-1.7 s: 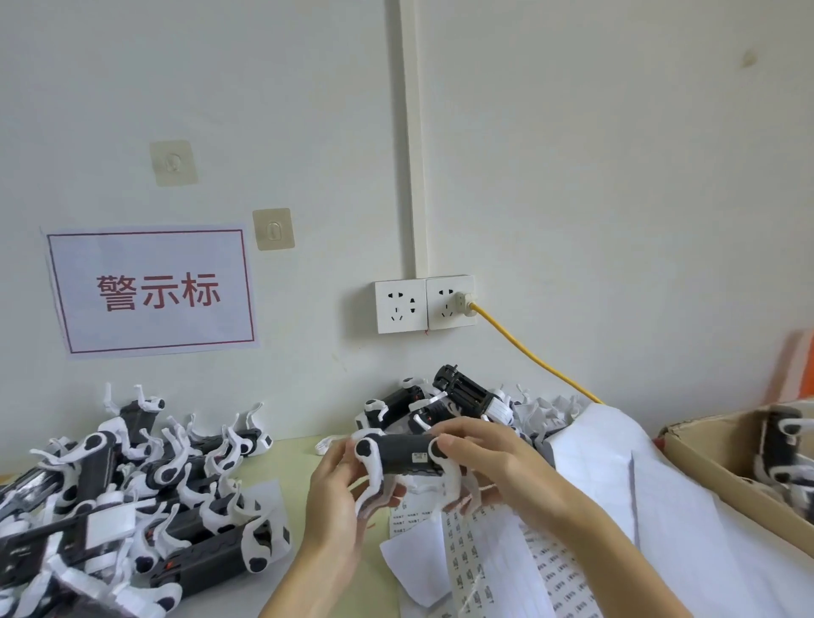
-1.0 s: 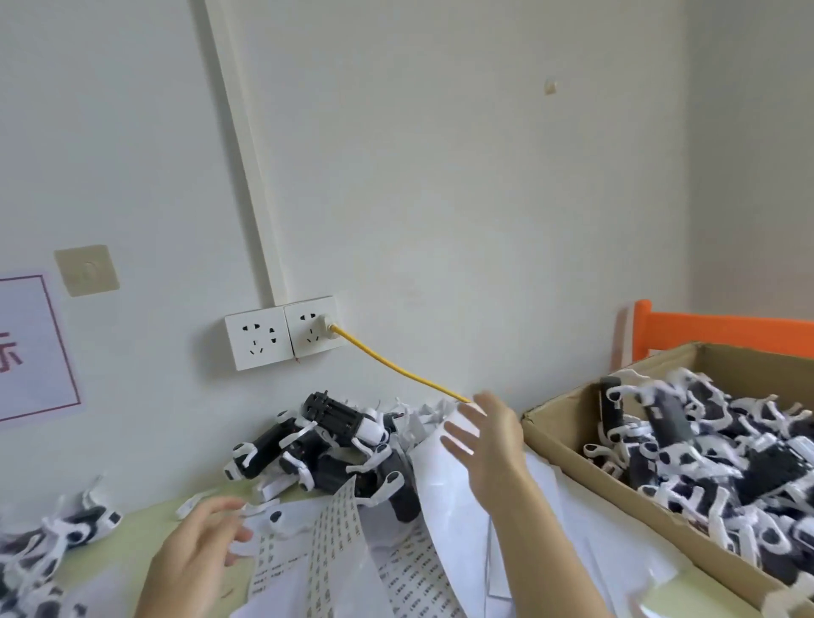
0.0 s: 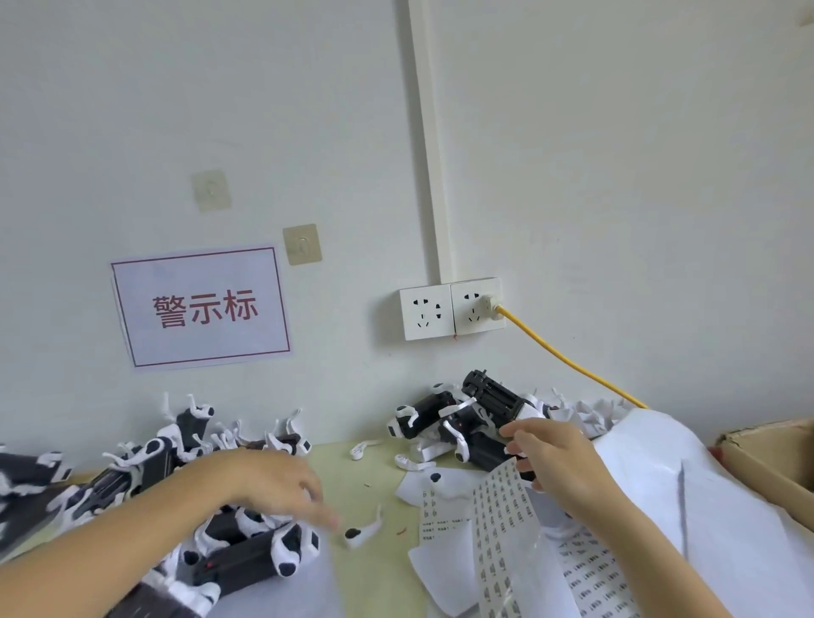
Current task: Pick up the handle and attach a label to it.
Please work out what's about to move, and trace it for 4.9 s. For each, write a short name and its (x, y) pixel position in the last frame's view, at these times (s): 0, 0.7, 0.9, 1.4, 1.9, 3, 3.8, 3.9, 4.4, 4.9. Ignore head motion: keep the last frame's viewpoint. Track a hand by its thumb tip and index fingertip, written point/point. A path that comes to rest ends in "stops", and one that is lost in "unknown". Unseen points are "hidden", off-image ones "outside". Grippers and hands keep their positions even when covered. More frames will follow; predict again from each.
black handle with white clips: (242, 562) (380, 430) (424, 437) (399, 485) (379, 505) stops
strip of printed labels: (515, 542) (515, 542) (514, 539) (525, 541) (470, 468) (424, 463) (447, 452) stops
left hand: (342, 520)/(321, 514) (392, 416)/(378, 382) (411, 420)/(382, 410) (390, 493)/(367, 463) (432, 460)/(433, 454) (393, 434)/(390, 450) (429, 455)/(433, 463) (429, 457)/(432, 466) (426, 461)/(435, 467) (419, 457)/(432, 467)
right hand: (520, 433)/(494, 429) (520, 461)/(506, 441) (528, 473)/(518, 448) (518, 472)/(502, 426) (498, 417)/(494, 400) (442, 470)/(435, 472) (440, 457)/(477, 482) (441, 459)/(478, 486) (441, 459)/(447, 480) (443, 461)/(445, 474)

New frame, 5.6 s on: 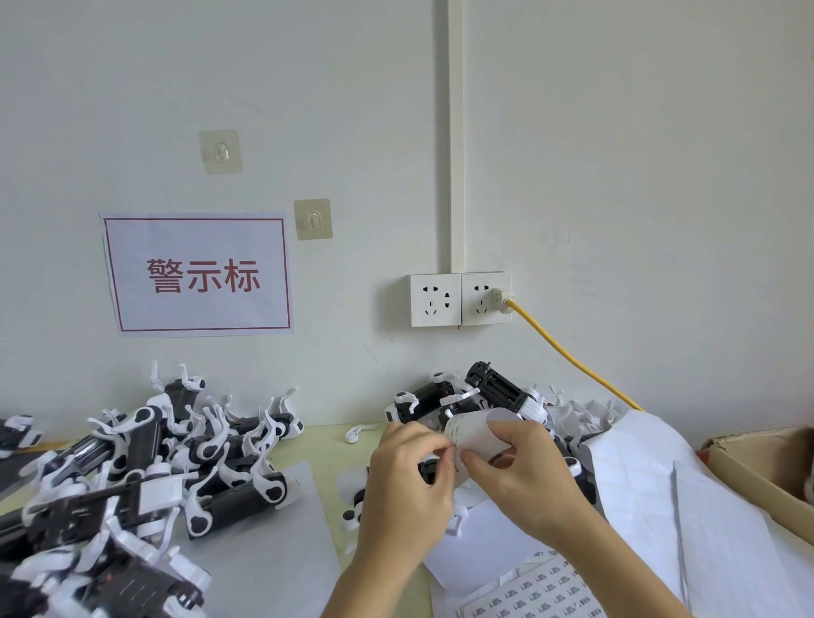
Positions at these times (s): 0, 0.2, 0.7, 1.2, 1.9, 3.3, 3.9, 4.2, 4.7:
black handle with white clips: (415, 483) (415, 483) (415, 483) (415, 483) hidden (404, 445) (433, 459) stops
strip of printed labels: (477, 436) (479, 435) (524, 434) (506, 562) stops
small white label: hidden (448, 439) (409, 427) (406, 426) (407, 425) (462, 424) (451, 459) stops
left hand: (442, 447)/(454, 455) (441, 445)/(454, 454) (400, 428)/(412, 432) (399, 429)/(407, 435) (397, 432)/(418, 431) (431, 446)/(399, 418) (459, 473)/(443, 418) (456, 475)/(445, 420) (452, 473)/(444, 421)
right hand: (464, 451)/(506, 471) (467, 451)/(480, 473) (528, 441)/(520, 430) (519, 431)/(482, 402) (443, 491)/(391, 421) (462, 419)/(456, 432) (453, 452)/(454, 467) stops

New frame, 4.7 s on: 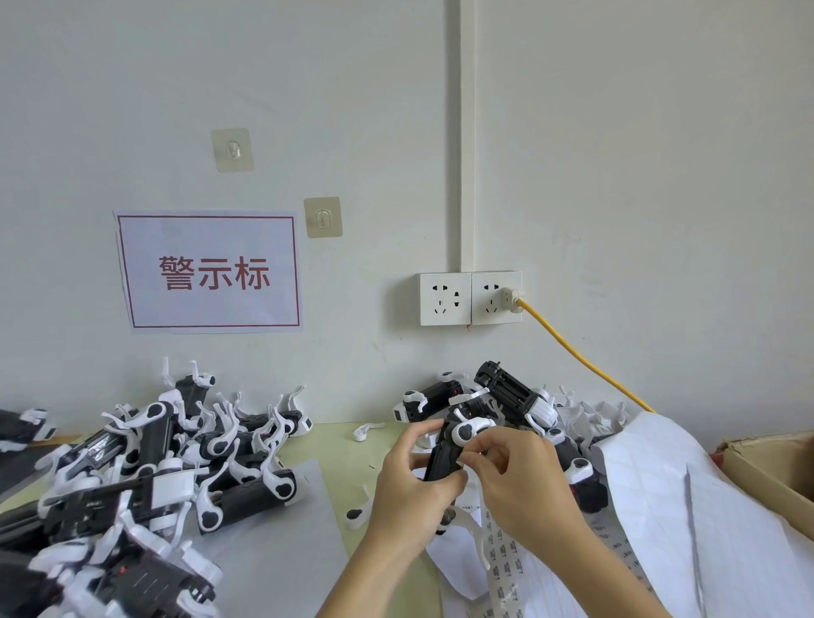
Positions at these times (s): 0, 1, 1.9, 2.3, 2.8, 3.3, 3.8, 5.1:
small white label: (459, 460) (460, 453) (454, 450) (441, 443) (451, 434) (455, 444) hidden (480, 464)
left hand: (463, 473)/(454, 421) (449, 467)/(453, 421) (453, 450)/(449, 416) (439, 445)/(434, 415) (444, 433)/(436, 419) (454, 447)/(448, 417) (461, 451)/(455, 413) (477, 470)/(474, 452)
right hand: (464, 452)/(461, 465) (471, 451)/(460, 454) (457, 450)/(453, 451) (477, 461)/(436, 442) (479, 452)/(449, 430) (457, 433)/(449, 445) (486, 415)/(491, 371) (481, 440)/(468, 420)

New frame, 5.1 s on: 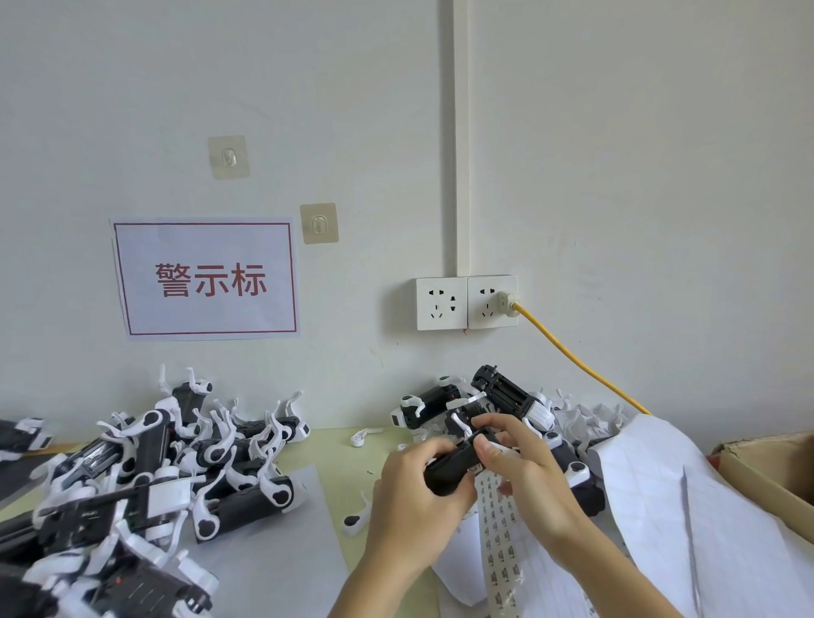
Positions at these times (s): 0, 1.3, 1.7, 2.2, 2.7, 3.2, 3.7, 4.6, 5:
black handle with white clips: (455, 464) (430, 433) (441, 429) (486, 447) outside hidden hidden hidden hidden
black handle with white clips: (243, 508) (243, 508) (243, 508) (243, 508) (243, 508) (243, 508) (231, 518) (400, 399) (428, 469)
small white label: (477, 469) (439, 441) (460, 432) (506, 444) hidden hidden hidden hidden hidden
left hand: (473, 475)/(471, 457) (400, 431)/(402, 425) (412, 420)/(401, 424) (416, 442)/(433, 452) (416, 452)/(439, 465) (364, 464)/(356, 434) (292, 503)/(307, 474) (392, 380)/(377, 398) (389, 482)/(381, 480)
right hand: (477, 445)/(464, 425) (486, 440)/(466, 415) (480, 426)/(471, 404) (519, 430)/(512, 442) outside (587, 421)/(564, 411) (566, 415)/(541, 401) (550, 451)/(532, 451) (557, 474)/(565, 489)

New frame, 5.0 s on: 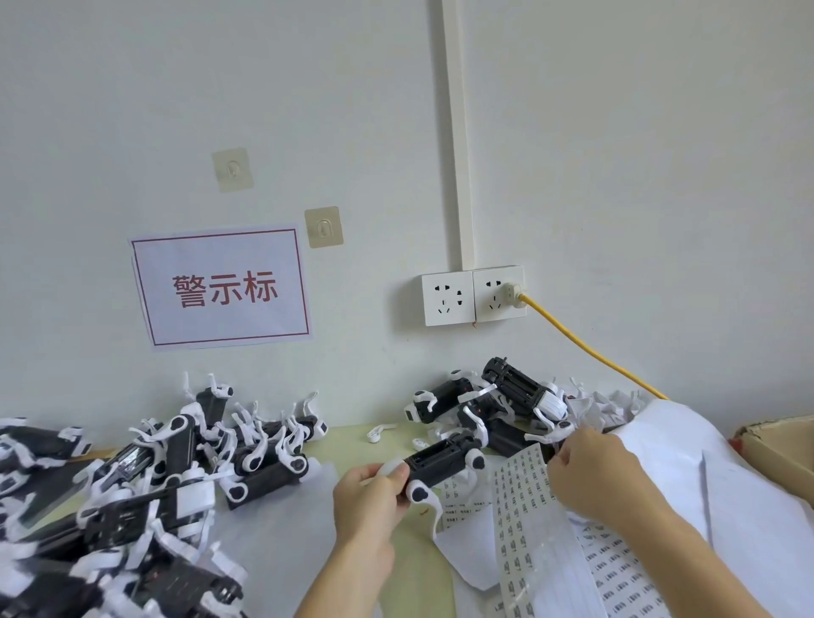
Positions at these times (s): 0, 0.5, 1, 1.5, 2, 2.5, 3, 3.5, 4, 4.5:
black handle with white clips: (439, 463) (414, 466) (389, 472) stops
strip of printed labels: (537, 531) (533, 534) (494, 434) (474, 451) (479, 457) (492, 451) (491, 453) (488, 461) (526, 511) (536, 565)
small white label: hidden hidden hidden hidden hidden hidden hidden (461, 453) (428, 440) (429, 439)
left hand: (402, 477)/(394, 475) (386, 446)/(371, 429) (468, 448)/(478, 469) (450, 438)/(465, 456) (456, 443)/(462, 440) (460, 445)/(469, 463) (459, 453)/(462, 480) (460, 461)/(470, 470) (421, 445)/(430, 447) (423, 452)/(433, 450)
right hand: (567, 463)/(575, 478) (528, 470)/(532, 494) (514, 398)/(499, 419) (463, 448)/(455, 453) (470, 454)/(468, 469) (473, 454)/(490, 477) (471, 458)/(501, 484) (482, 463)/(513, 478) (532, 447)/(500, 417) (454, 483)/(407, 473)

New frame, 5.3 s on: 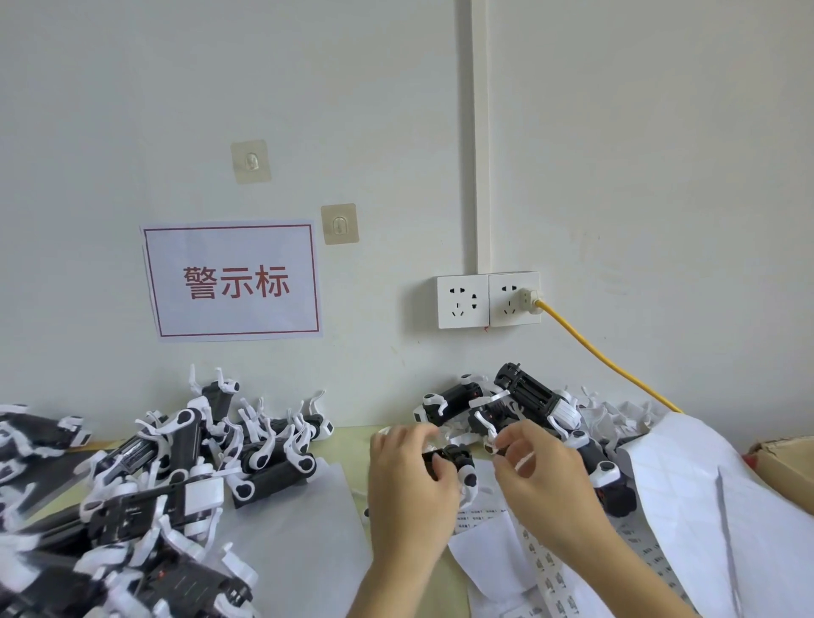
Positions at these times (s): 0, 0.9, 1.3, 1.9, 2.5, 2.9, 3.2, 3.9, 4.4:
black handle with white clips: (439, 468) (445, 472) (460, 473) (465, 475) stops
small white label: (495, 452) (477, 460) (480, 466) stops
left hand: (433, 451)/(441, 425) (467, 473)/(441, 433) (495, 471)/(463, 416) (497, 476)/(473, 422) (464, 463)/(473, 413) (467, 464)/(473, 412) (468, 463)/(475, 414) (470, 475)/(481, 419) (487, 477)/(477, 420)
right hand: (496, 458)/(492, 453) (475, 459)/(479, 473) (484, 463)/(485, 475) (487, 465)/(488, 478) (486, 470)/(495, 485) (486, 467)/(494, 482) (485, 469)/(494, 486) (481, 462)/(484, 470) (480, 461)/(482, 467)

